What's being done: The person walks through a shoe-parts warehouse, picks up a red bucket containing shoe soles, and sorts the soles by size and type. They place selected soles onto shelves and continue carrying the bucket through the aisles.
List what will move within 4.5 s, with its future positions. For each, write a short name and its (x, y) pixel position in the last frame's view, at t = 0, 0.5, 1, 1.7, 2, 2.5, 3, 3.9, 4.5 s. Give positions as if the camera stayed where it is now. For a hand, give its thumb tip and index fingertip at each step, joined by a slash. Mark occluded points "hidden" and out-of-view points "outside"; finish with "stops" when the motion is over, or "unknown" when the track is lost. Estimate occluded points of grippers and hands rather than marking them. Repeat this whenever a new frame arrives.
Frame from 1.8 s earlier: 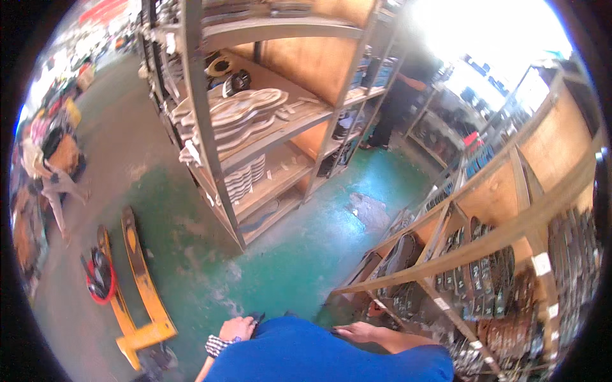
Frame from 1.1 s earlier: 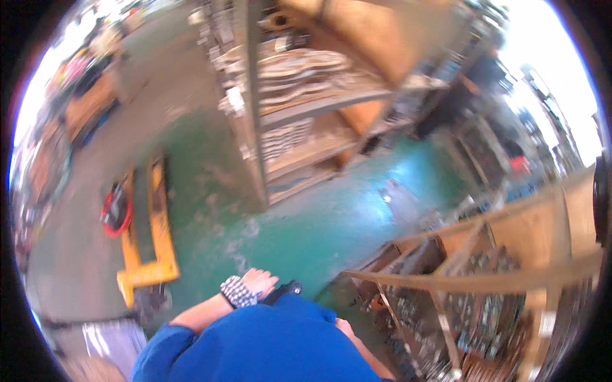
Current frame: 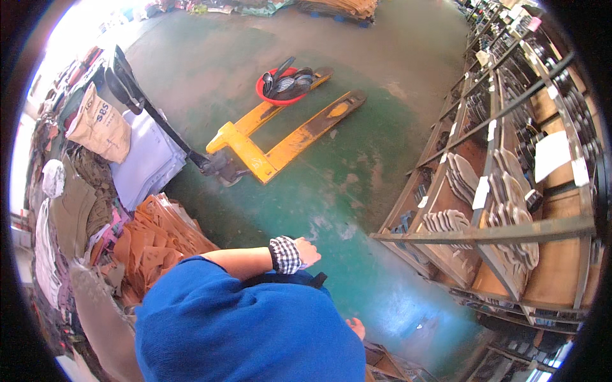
black sole mold with blue-striped white face: hidden (268, 84) (268, 84) (268, 84) (268, 86) (267, 87) (260, 87) (359, 140) hidden
left hand: (309, 261)/(310, 259) (289, 214)/(289, 211) (299, 142)/(301, 137) (276, 87)/(266, 84) (276, 90)/(260, 91) (274, 91)/(267, 93) (263, 87)/(259, 90) (361, 129)/(359, 126) (402, 224)/(393, 209)
right hand: (349, 321)/(354, 320) (357, 286)/(360, 287) (379, 193)/(377, 196) (331, 146)/(339, 149) (314, 117)/(322, 119) (312, 117)/(317, 123) (302, 123)/(304, 128) (307, 264)/(307, 267) (386, 324)/(383, 325)

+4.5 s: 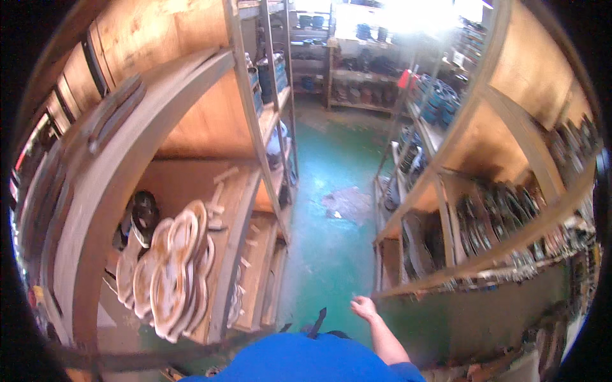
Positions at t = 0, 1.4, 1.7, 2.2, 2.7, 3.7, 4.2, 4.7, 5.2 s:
black sole mold with blue-striped white face: hidden hidden hidden (357, 80) (419, 86) (474, 111) (505, 125) (533, 135) (547, 142)
left hand: (249, 352)/(240, 352) (302, 159)/(293, 172) (314, 125)/(307, 135) (355, 76)/(358, 81) (417, 80)/(423, 87) (472, 107)/(476, 112) (503, 120)/(506, 126) (531, 129)/(534, 138) (545, 135)/(549, 144)
right hand: (352, 302)/(354, 299) (361, 146)/(363, 150) (360, 104)/(360, 106) (403, 136)/(402, 137) (439, 140)/(440, 143) (475, 162)/(474, 163) (511, 142)/(509, 143) (534, 142)/(531, 135) (549, 148)/(543, 144)

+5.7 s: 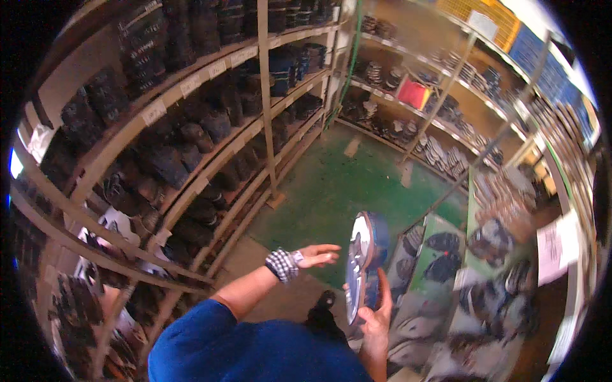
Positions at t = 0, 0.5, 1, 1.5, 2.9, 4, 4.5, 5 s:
black sole mold with blue-striped white face: (366, 265) (372, 131) (347, 15) outside hidden hidden hidden hidden
left hand: (330, 259)/(338, 250) (298, 207)/(298, 211) (267, 178)/(267, 178) (284, 160)/(281, 162) (325, 198)/(320, 204) (292, 371)/(296, 372) outside outside
right hand: (357, 311)/(374, 271) (376, 154)/(389, 147) (357, 31)/(368, 28) outside (287, 64)/(281, 63) (194, 363)/(191, 361) outside unknown

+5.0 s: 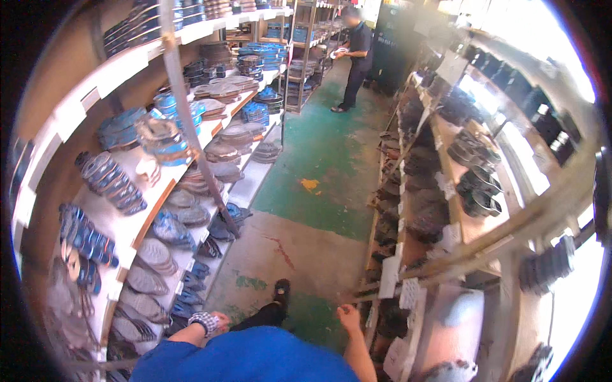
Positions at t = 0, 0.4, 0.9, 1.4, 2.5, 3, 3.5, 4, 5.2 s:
left hand: (228, 323)/(227, 325) (280, 215)/(280, 215) (302, 174)/(300, 177) (294, 123)/(294, 126) (268, 101)/(269, 105) (250, 104)/(250, 108) (223, 97)/(225, 99) (191, 92)/(192, 94) (167, 80)/(168, 82)
right hand: (338, 309)/(342, 307) (358, 269)/(359, 272) (369, 141)/(371, 142) (357, 132)/(359, 135) (290, 86)/(290, 88) (257, 79)/(257, 80) (221, 72)/(220, 74) (207, 71)/(208, 73) (197, 64)/(199, 65)

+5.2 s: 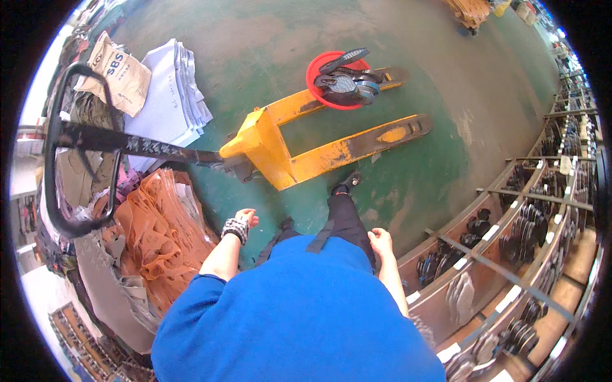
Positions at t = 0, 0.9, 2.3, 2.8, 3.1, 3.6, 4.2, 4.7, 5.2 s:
red plastic bucket of soles: (339, 81) (339, 81) (335, 75) (346, 72) (370, 78) (376, 92) (357, 152) (290, 262) (302, 331)
blue sole mold with dimpled tread: (343, 60) (343, 60) (341, 58) (362, 65) (388, 77) (396, 98) (375, 176) (289, 291) (304, 351)
left hand: (253, 211)/(255, 209) (314, 123)/(310, 126) (301, 58)/(297, 66) (319, 49)/(318, 53) (348, 48)/(346, 48) (380, 59)/(378, 57) (409, 124)/(404, 125) (348, 272)/(345, 267) (353, 330)/(351, 323)
right hand: (368, 232)/(373, 229) (403, 176)/(401, 179) (382, 82)/(370, 86) (394, 108)/(385, 110) (411, 139)/(401, 134) (387, 157)/(385, 151) (303, 215)/(314, 200) (210, 269)/(225, 265) (236, 343)/(249, 335)

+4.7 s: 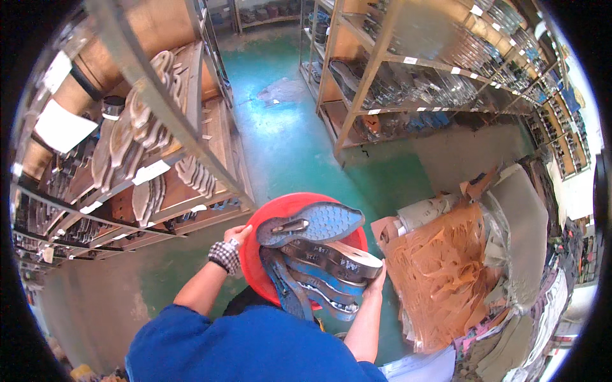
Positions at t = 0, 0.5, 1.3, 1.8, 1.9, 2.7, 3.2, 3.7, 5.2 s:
red plastic bucket of soles: (302, 252) (315, 169) (281, 82) (273, 57) (271, 55) (266, 61) (267, 81) stops
blue sole mold with dimpled tread: (311, 224) (320, 130) (276, 48) (270, 27) (267, 27) (259, 36) (256, 55) stops
left hand: (250, 226)/(254, 228) (263, 152)/(264, 156) (241, 70)/(244, 74) (242, 42)/(243, 45) (240, 41)/(241, 45) (241, 49)/(240, 53) (240, 70)/(241, 75) (255, 61)/(245, 61) (250, 56)/(256, 53)
right hand: (386, 260)/(372, 256) (392, 160)/(377, 163) (327, 54)/(317, 62) (312, 32)/(305, 39) (308, 31)/(302, 37) (285, 32)/(282, 38) (283, 48)/(283, 53) (281, 45)/(284, 48) (270, 54)/(271, 58)

